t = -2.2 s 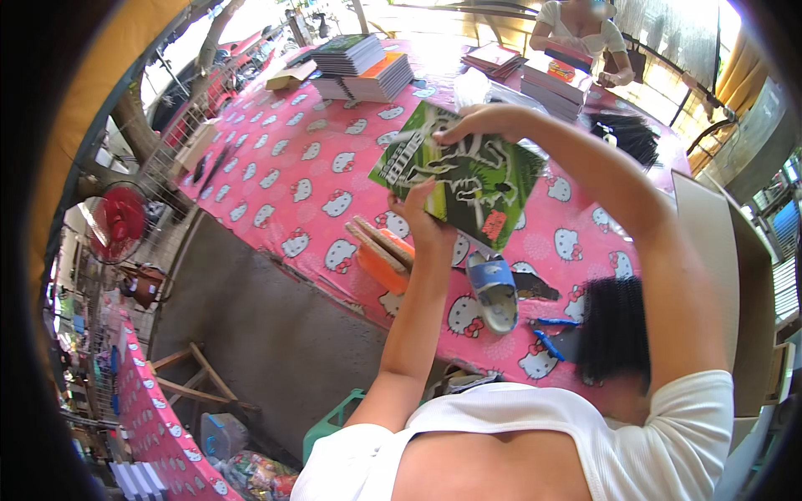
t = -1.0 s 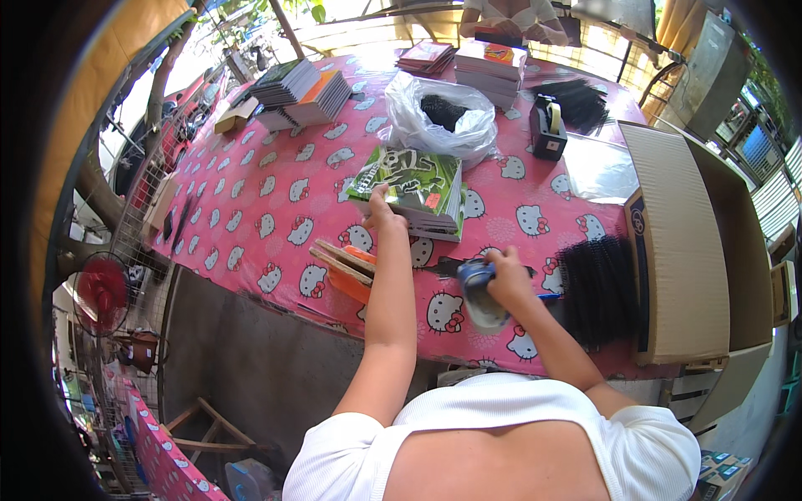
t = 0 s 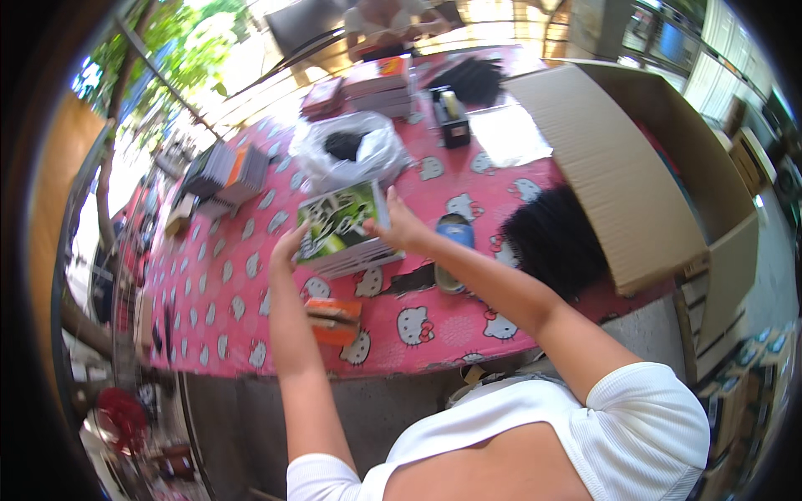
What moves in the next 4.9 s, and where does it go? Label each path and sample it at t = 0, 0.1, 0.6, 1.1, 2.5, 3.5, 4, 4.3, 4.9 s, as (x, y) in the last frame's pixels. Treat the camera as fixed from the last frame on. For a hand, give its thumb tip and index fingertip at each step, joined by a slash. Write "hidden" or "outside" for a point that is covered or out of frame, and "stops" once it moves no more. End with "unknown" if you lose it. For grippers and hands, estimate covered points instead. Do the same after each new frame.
stack of green-cover notebooks: (346, 225) (347, 235) (411, 222) stops
blue paper sheet: hidden (676, 191) (676, 191) (676, 191) (658, 188) hidden outside outside outside
large open cardboard box: (639, 175) (639, 175) (639, 175) (689, 185) (699, 195) (752, 290) stops
left hand: (306, 224)/(300, 229) (300, 222)/(289, 229) (448, 57)/(414, 47) (635, 152)/(612, 137) (623, 179)/(604, 168) unknown
right hand: (362, 223)/(384, 185) (401, 274)/(399, 230) (739, 220)/(742, 215) (716, 223)/(719, 227) (727, 218)/(727, 226) unknown

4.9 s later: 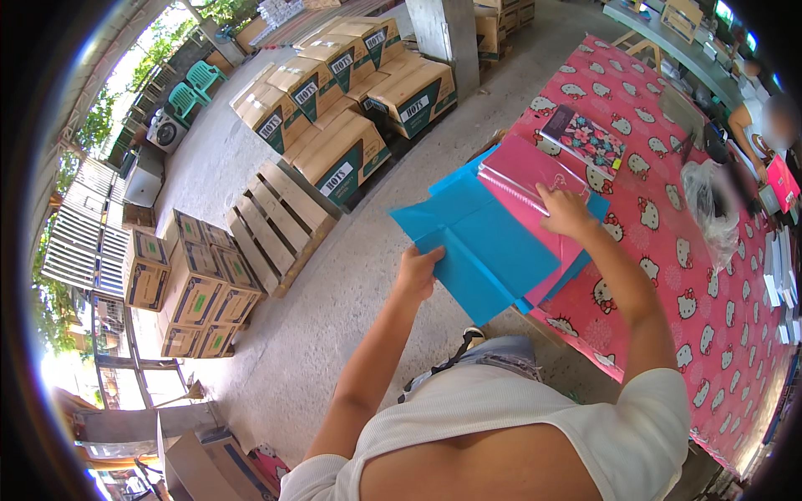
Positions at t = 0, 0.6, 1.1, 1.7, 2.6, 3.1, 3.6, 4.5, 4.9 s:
blue paper sheet: (476, 248) (509, 214) (494, 207) (518, 205) (518, 205) (518, 205) hidden hidden hidden
pink spiral notebooks: (533, 179) (515, 164) (535, 188) (528, 200) (528, 200) (528, 200) hidden hidden hidden
large open cardboard box: (207, 470) (207, 470) (207, 470) (207, 470) (207, 470) (198, 497) outside (190, 488) (197, 493)
left hand: (444, 247)/(442, 237) (500, 230)/(485, 214) (473, 240)/(458, 226) (254, 440)/(252, 423) outside outside outside outside outside
right hand: (545, 217)/(540, 182) (543, 196)/(534, 173) (520, 224)/(528, 202) (291, 370)/(274, 349) (205, 488)/(170, 470) (185, 466)/(175, 456) (181, 462)/(175, 454) (185, 466)/(179, 460) (193, 470)/(186, 465)

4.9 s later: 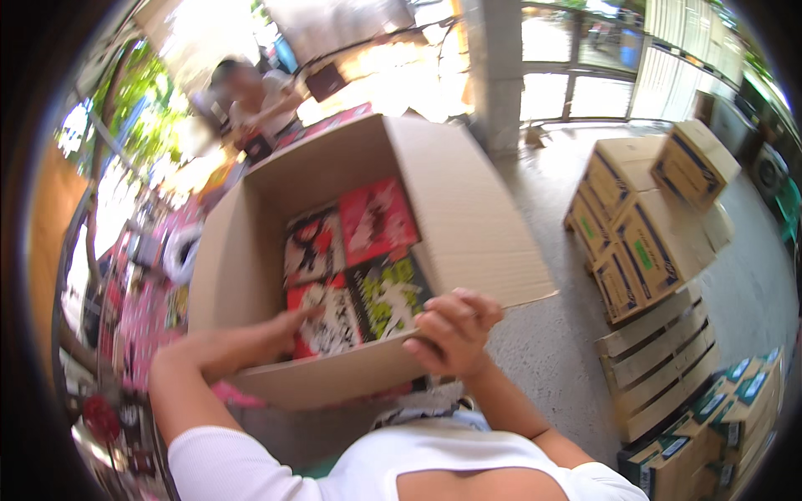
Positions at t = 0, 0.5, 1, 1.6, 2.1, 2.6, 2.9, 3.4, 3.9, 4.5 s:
stack of red baseball notebooks: (325, 317) (324, 317) hidden hidden hidden (325, 320) (323, 323) (190, 292) (170, 314) (160, 298)
large open cardboard box: (357, 263) (344, 268) (347, 265) (344, 268) (349, 267) (352, 260) (349, 265) (334, 312) (192, 314) (192, 314)
right hand: (403, 340)/(419, 321) (423, 344)/(433, 319) (419, 345)/(428, 324) (425, 347)/(431, 329) (428, 365)/(433, 343) (424, 354)/(425, 335) (423, 352)/(428, 331) (435, 326)/(448, 303) (162, 277)/(172, 276) (197, 178)/(218, 163)

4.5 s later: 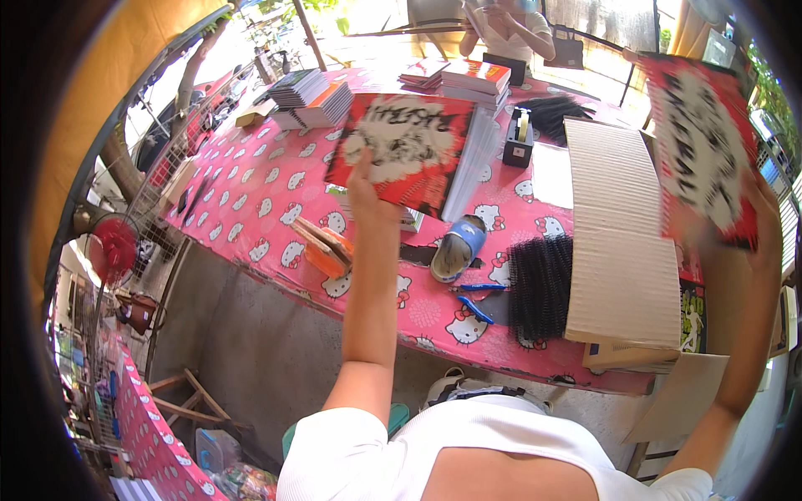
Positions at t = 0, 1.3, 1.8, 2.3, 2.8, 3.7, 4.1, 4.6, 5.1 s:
stack of red baseball notebooks: (411, 153) (370, 163) (385, 157) stops
red baseball spiral notebook: (702, 148) (739, 236) (752, 243) (694, 286) (620, 293) hidden hidden hidden hidden
stack of red baseball notebooks: (641, 321) (641, 321) (641, 321) hidden hidden (653, 306) stops
large open cardboard box: (658, 269) (658, 269) (658, 269) (658, 269) (694, 284) stops
left hand: (368, 146)/(384, 133) (328, 139)/(337, 150) (751, 232)/(745, 172) (686, 280)/(687, 253) (613, 291)/(615, 278) (594, 321)/(590, 312) (596, 320)/(590, 313) (597, 323)/(589, 319) (604, 322)/(592, 322)
right hand: (747, 173)/(733, 161) (756, 281)/(755, 269) (767, 286)/(767, 270) (748, 340)/(757, 333) (737, 343)/(735, 363) stops

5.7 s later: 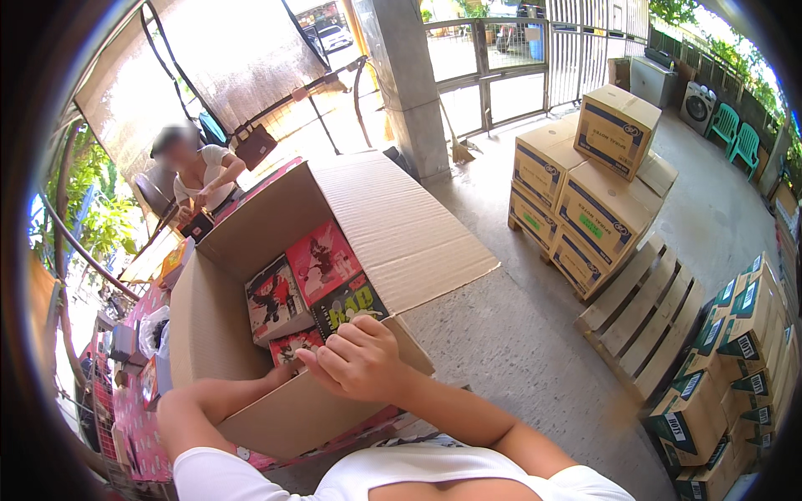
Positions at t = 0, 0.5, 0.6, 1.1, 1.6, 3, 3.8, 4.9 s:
stack of red baseball notebooks: (297, 349) (203, 325) (153, 326) (75, 396) (83, 377) (148, 378) stops
stack of dark badminton notebooks: (348, 308) (348, 308) (348, 308) (348, 308) (348, 308) (348, 308) (367, 330) (369, 324)
large open cardboard box: (311, 301) (309, 321) (300, 334) (191, 382) (191, 382) (232, 356) (300, 301) (281, 313)
left hand: (301, 355)/(302, 363) (180, 295)/(197, 301) (133, 309)/(140, 295) unknown
right hand: (306, 350)/(334, 362) (320, 349)/(344, 355) (304, 364)/(319, 342) unknown

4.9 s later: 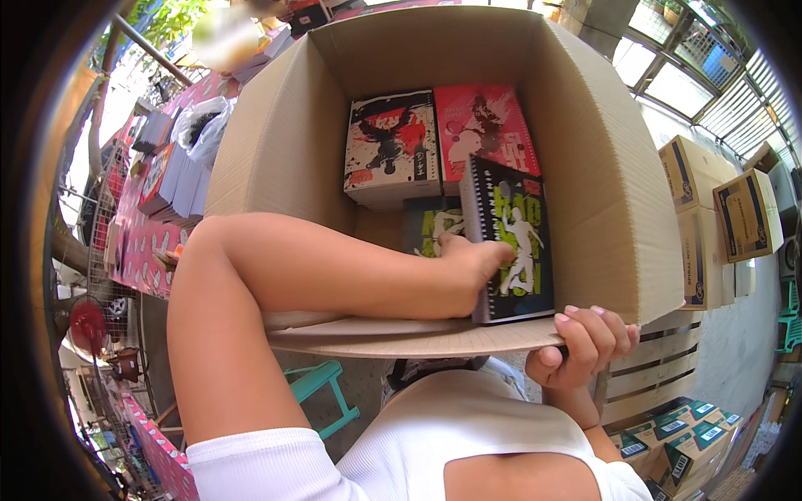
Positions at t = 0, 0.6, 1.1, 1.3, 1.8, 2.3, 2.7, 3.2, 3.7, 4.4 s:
stack of dark badminton notebooks: (509, 240) (504, 242) (355, 5) hidden (80, 147) (151, 168) (139, 177) stops
stack of dark badminton notebooks: (434, 227) (434, 227) (434, 227) (434, 227) (434, 227) (434, 227) (434, 227) (434, 227) (457, 213) (490, 213)
large open cardboard box: (439, 188) (459, 197) (180, 228) (180, 228) (180, 228) (180, 228) (180, 228) (379, 214) (485, 230) (497, 220)
left hand: (505, 254)/(472, 248) (509, 239)/(503, 247) (311, 28)/outside unknown

